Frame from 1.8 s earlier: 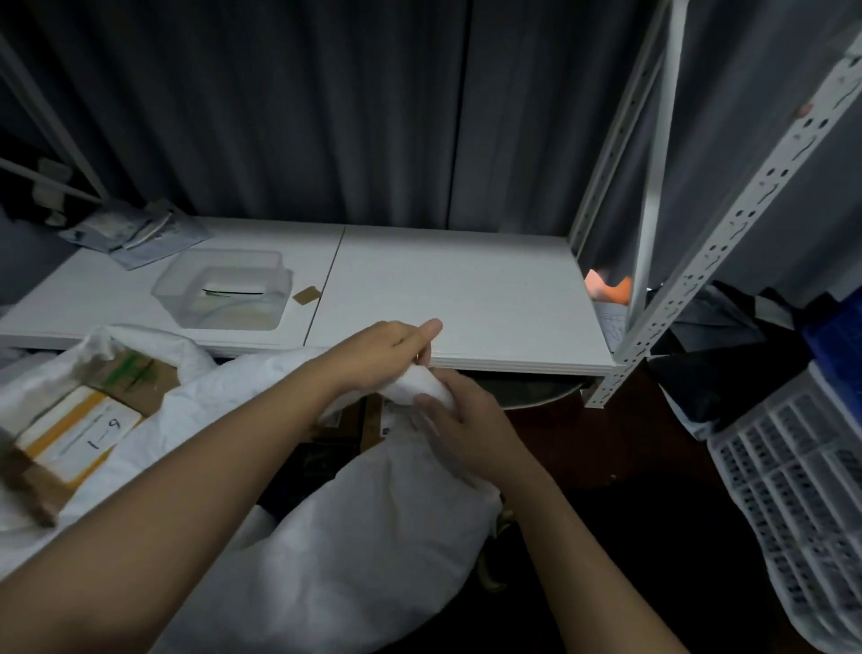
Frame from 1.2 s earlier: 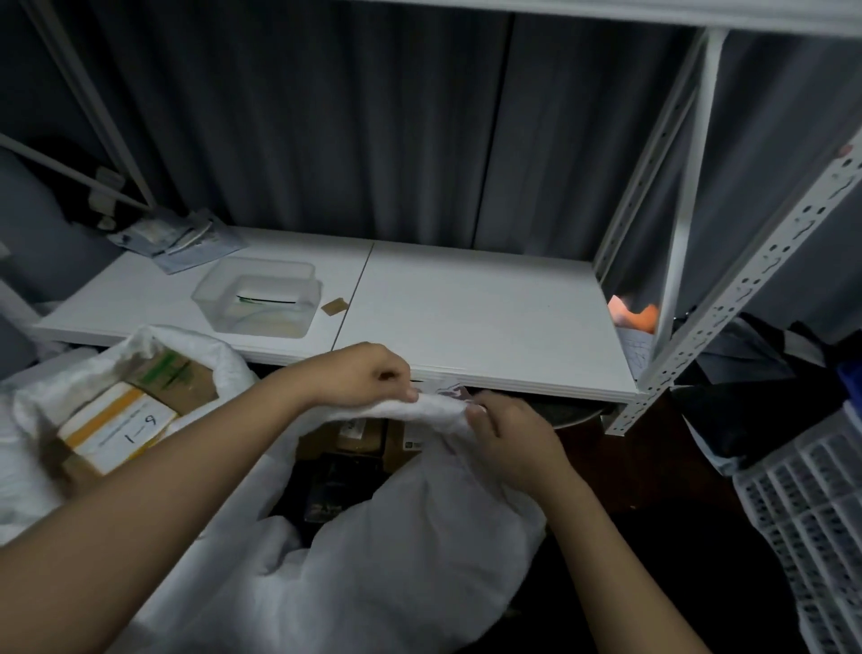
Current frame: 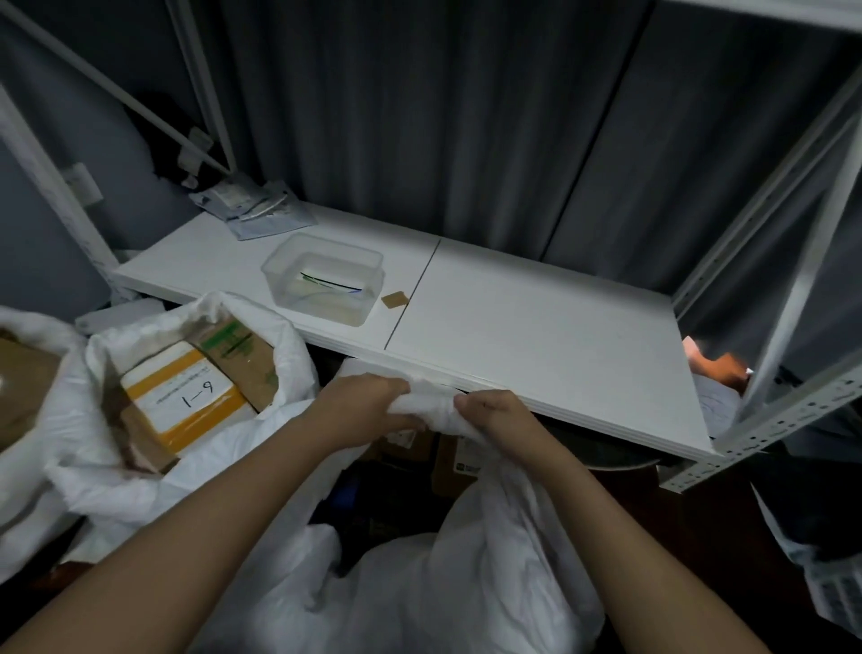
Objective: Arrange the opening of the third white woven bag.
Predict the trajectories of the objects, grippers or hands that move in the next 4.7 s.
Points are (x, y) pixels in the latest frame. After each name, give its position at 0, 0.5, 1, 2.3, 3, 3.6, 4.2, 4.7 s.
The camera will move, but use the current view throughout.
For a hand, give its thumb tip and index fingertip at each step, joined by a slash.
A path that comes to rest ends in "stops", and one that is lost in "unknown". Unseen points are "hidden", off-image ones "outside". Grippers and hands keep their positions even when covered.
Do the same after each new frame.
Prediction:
white woven bag with red print: (411, 546) (381, 548) (378, 554) (341, 559) (337, 564) (316, 614) (312, 609) (371, 596)
left hand: (424, 419)/(404, 399) (387, 439)/(368, 418) (389, 425)/(367, 415) (306, 442)/(290, 411) (249, 516)/(247, 482) (210, 512)/(199, 520) (202, 527)/(182, 501) (279, 492)/(279, 466)
right hand: (454, 395)/(473, 423) (408, 404)/(403, 399) (417, 402)/(418, 417) (311, 422)/(312, 434) (308, 455)/(314, 459) (252, 501)/(247, 473) (197, 500)/(205, 476) (350, 426)/(335, 411)

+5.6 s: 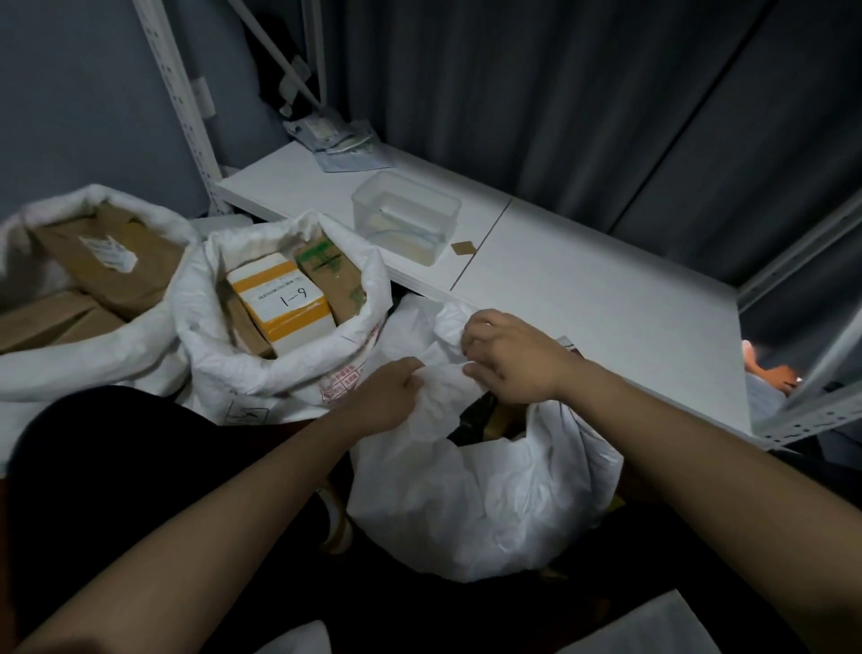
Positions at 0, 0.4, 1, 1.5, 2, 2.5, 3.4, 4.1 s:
white woven bag with red print: (482, 458) (449, 472) (430, 465) (426, 469) (478, 447) (491, 407) (489, 410) (509, 365)
left hand: (416, 373)/(427, 377) (400, 359)/(368, 335) (337, 367)/(300, 345) (329, 365)/(305, 369) (445, 288)/(445, 291) (519, 292)/(495, 288) (514, 285)/(493, 276) (488, 243)/(465, 240)
right hand: (464, 366)/(483, 372) (419, 370)/(434, 368) (337, 378)/(359, 379) (351, 346)/(355, 350) (453, 374)/(463, 362) (539, 302)/(529, 290) (450, 359)/(507, 356) (641, 224)/(630, 221)

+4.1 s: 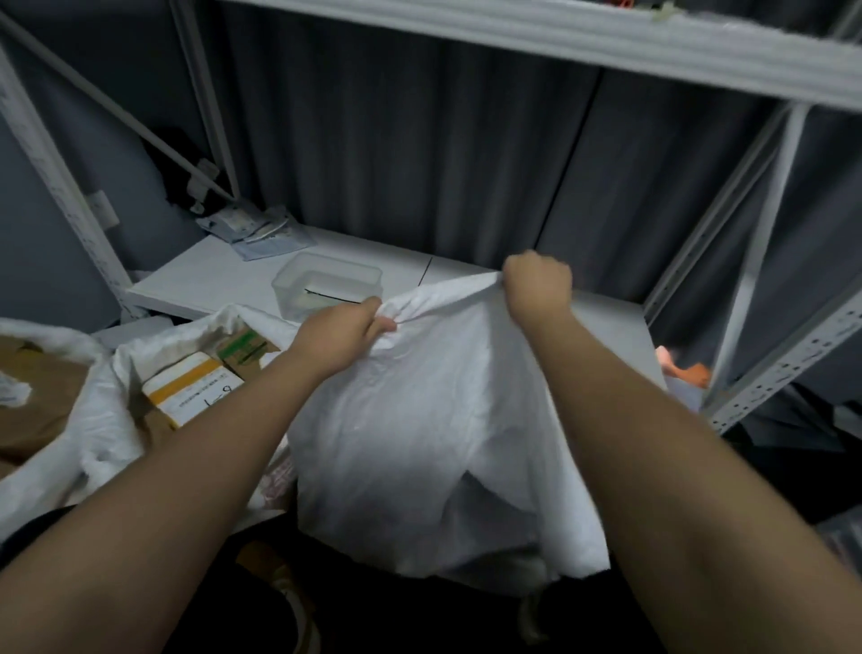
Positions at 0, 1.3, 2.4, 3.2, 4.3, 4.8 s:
white woven bag with red print: (438, 432) (403, 442) (410, 401) (414, 446) (423, 478) (421, 498)
left hand: (395, 320)/(375, 319) (397, 284)/(395, 286) (386, 281)/(387, 269) (410, 321)/(416, 306) (317, 316)/(305, 310) (326, 353)/(323, 360)
right hand: (525, 281)/(517, 279) (424, 394)/(448, 360) (476, 287)/(456, 227) (434, 332)/(423, 309) (484, 410)/(449, 384) (381, 421)/(376, 415)

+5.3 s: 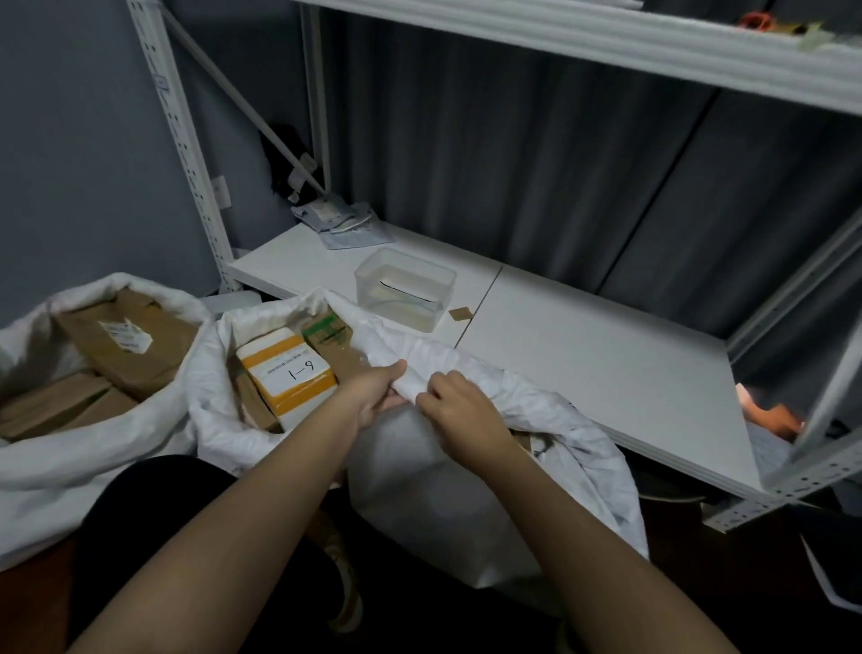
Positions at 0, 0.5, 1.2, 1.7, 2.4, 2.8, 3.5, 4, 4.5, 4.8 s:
white woven bag with red print: (478, 472) (489, 460) (475, 499) (452, 488) (451, 502) (479, 484) (514, 484) (547, 465) (559, 440) (563, 434)
left hand: (408, 363)/(399, 367) (379, 370)/(376, 373) (358, 393)/(367, 394) (396, 369)/(385, 381) (384, 353)/(373, 364) (472, 356)/(469, 371) (534, 349)/(530, 329) (627, 342)/(616, 333) (648, 330)/(645, 321) (681, 278)/(675, 300)
right hand: (434, 413)/(430, 409) (402, 431)/(398, 422) (410, 383)/(380, 333) (390, 402)/(393, 388) (466, 411)/(473, 408) (507, 391)/(512, 368) (595, 402)/(589, 415) (655, 385)/(640, 389) (664, 345)/(672, 331) (676, 297)/(655, 297)

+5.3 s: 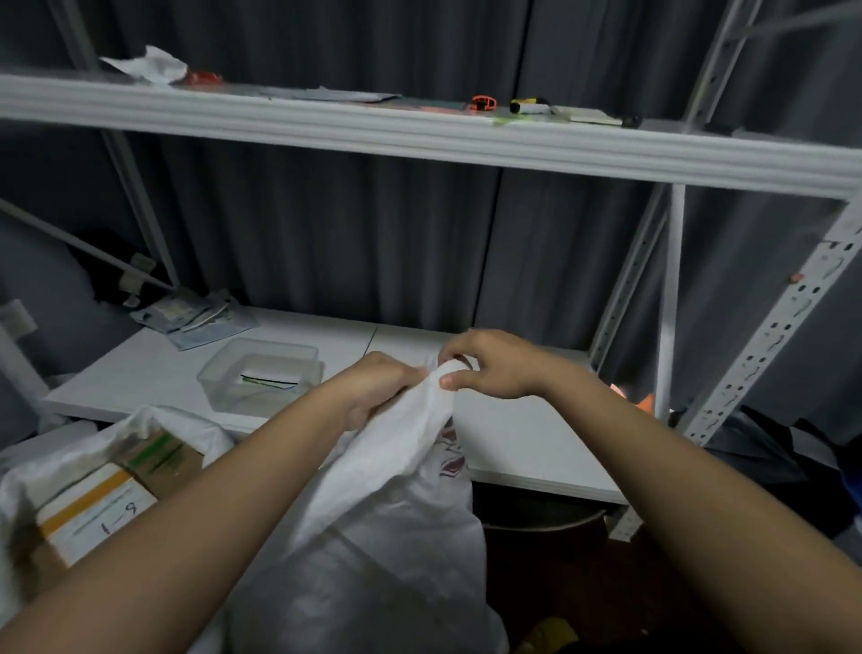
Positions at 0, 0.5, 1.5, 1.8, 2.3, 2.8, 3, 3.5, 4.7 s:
white woven bag with red print: (370, 526) (366, 472) (365, 532) (354, 560) (331, 581) (333, 574) (341, 568) (341, 550) (320, 587)
left hand: (430, 365)/(428, 385) (399, 335)/(390, 327) (392, 437)/(381, 429) (354, 463)/(369, 443) (350, 462)/(322, 428) (316, 461)/(314, 428) (325, 466)/(337, 459) (331, 477)/(342, 461) (250, 524)/(234, 546)
right hand: (442, 379)/(440, 374) (427, 358)/(433, 372) (426, 420)/(417, 412) (400, 460)/(387, 450) (394, 433)/(397, 447) (410, 431)/(404, 438) (421, 435)/(415, 445) (404, 489)/(392, 434) (331, 509)/(334, 516)

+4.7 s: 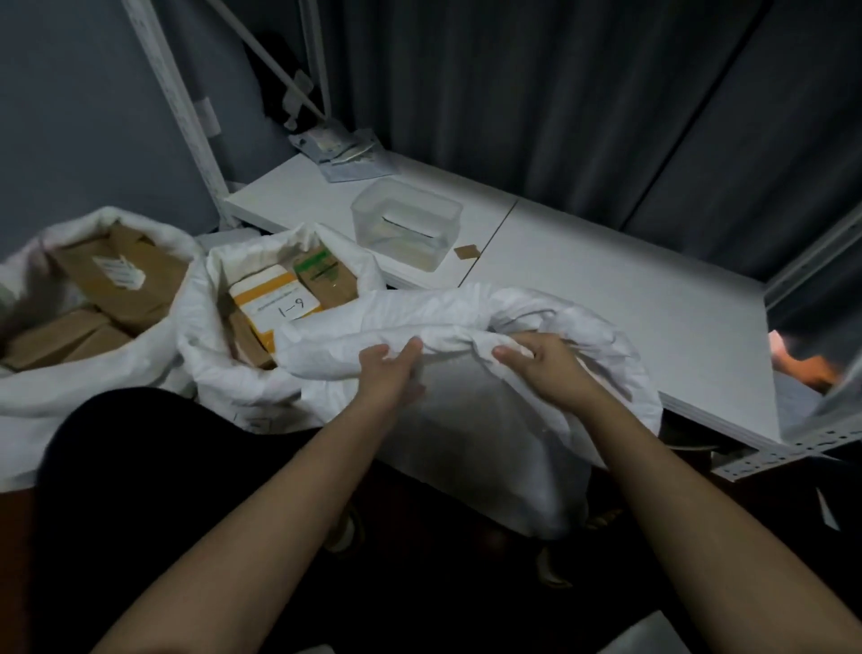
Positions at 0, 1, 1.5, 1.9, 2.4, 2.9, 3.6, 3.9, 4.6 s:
white woven bag with red print: (471, 405) (478, 399) (476, 391) (471, 392) (470, 391) (475, 383) (468, 413) (461, 421) (441, 422)
left hand: (422, 333)/(397, 350) (409, 368)/(405, 358) (377, 363)/(372, 369) (342, 351)/(336, 368) (338, 354)/(344, 363) (338, 359)/(350, 359) (334, 313)/(342, 332) (349, 338)/(355, 343) (374, 303)/(373, 325)
right hand: (496, 343)/(493, 351) (429, 372)/(441, 366) (393, 403)/(404, 377) (381, 407)/(379, 404) (364, 381)/(364, 371) (352, 369)/(367, 354) (375, 338)/(341, 307) (369, 352)/(367, 334) (399, 319)/(416, 329)

